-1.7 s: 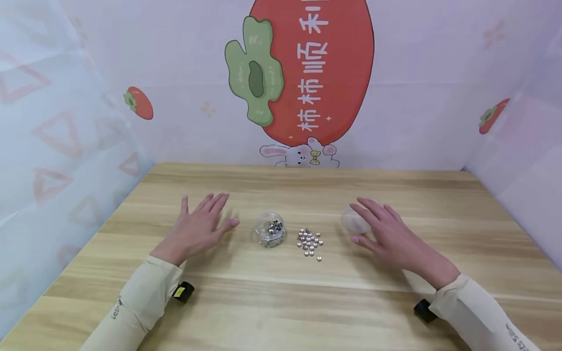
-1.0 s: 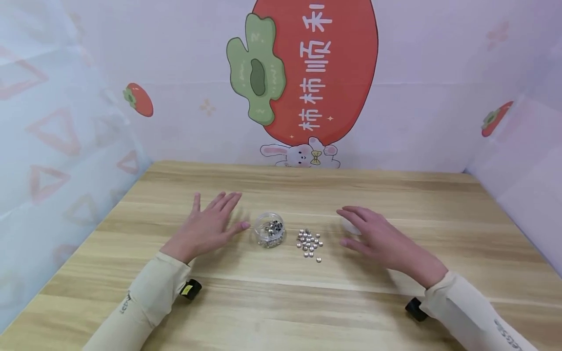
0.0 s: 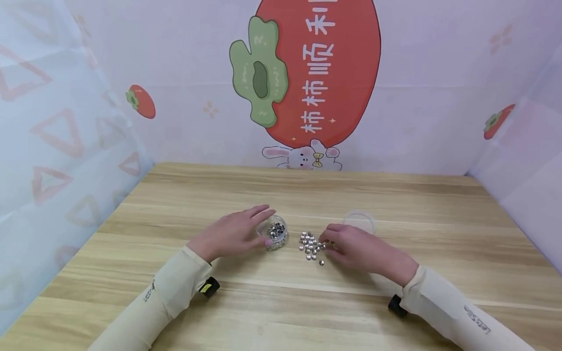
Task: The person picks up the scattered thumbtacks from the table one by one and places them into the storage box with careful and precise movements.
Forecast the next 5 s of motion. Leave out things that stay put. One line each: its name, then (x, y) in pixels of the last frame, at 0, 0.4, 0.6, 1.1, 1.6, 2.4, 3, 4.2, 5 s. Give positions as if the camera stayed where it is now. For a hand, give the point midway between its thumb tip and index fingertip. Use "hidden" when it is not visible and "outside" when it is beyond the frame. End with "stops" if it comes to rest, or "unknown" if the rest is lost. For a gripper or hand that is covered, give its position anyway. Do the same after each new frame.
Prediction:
silver thumbtack: (322, 246) (322, 246) (321, 246) (323, 245) (322, 244) (274, 221) hidden hidden hidden
right hand: (318, 251) (316, 250) (317, 250) (320, 249) (319, 247) (268, 225) (277, 221) (314, 239) (312, 237)

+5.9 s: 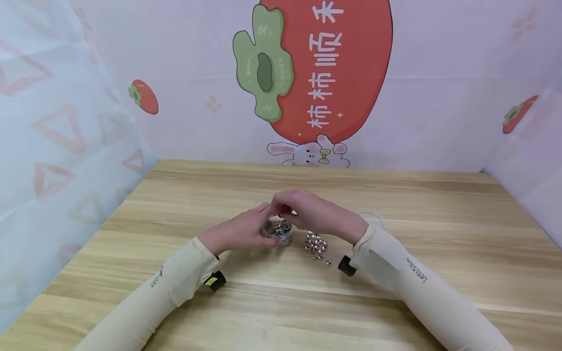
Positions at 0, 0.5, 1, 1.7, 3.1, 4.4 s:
silver thumbtack: (328, 262) (328, 262) (328, 262) (328, 262) (325, 261) (284, 222)
right hand: (273, 219) (272, 215) (274, 215) (305, 233) (322, 268) (283, 230)

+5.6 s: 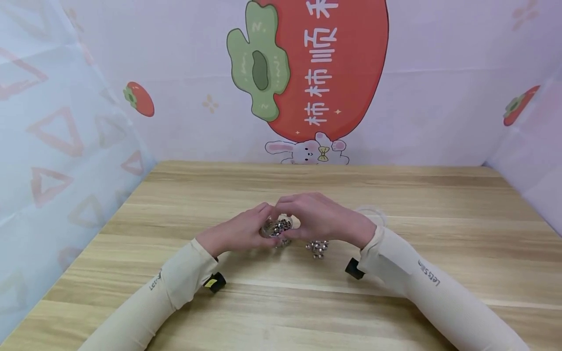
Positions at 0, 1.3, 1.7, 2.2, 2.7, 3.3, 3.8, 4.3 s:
silver thumbtack: hidden (322, 244) (322, 244) (322, 243) (324, 245) (322, 242) (284, 222) (279, 220)
right hand: (273, 233) (318, 248) (318, 246) (319, 246) (322, 248) (320, 247) (284, 229) (275, 227)

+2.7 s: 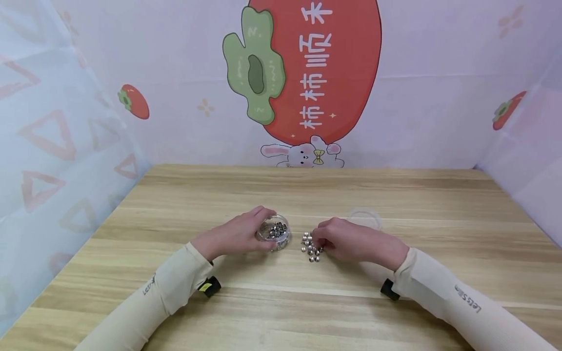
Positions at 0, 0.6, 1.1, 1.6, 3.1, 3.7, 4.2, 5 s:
silver thumbtack: (320, 247) (318, 244) (280, 224) (275, 222) hidden hidden hidden hidden
right hand: (317, 250) (316, 249) (280, 231) (271, 229) (313, 241) (317, 254) (319, 256) (323, 254)

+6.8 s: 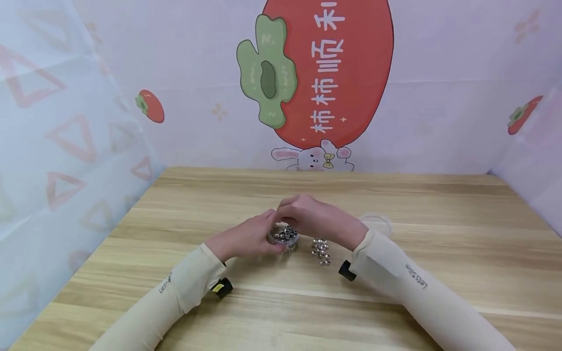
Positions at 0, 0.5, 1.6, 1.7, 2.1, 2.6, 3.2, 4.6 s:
silver thumbtack: (328, 262) (328, 262) (328, 262) (328, 262) (328, 262) (327, 262) (326, 261) (283, 224)
right hand: (274, 225) (273, 226) (304, 237) (317, 241) (324, 262) (325, 267) (324, 267) (280, 229)

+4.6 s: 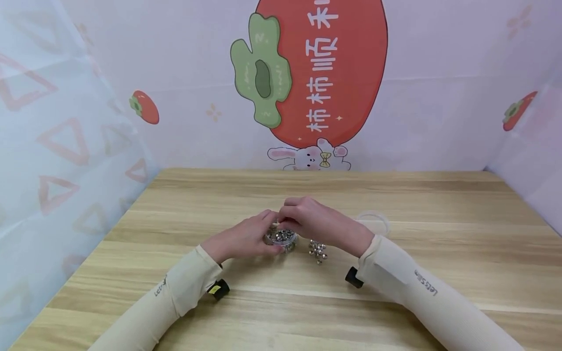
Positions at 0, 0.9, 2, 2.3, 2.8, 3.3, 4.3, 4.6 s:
silver thumbtack: hidden hidden (323, 256) (321, 256) (321, 254) (277, 224) hidden hidden
right hand: (274, 229) (284, 235) (320, 263) (319, 262) (318, 258) (274, 232) (267, 225) (289, 230)

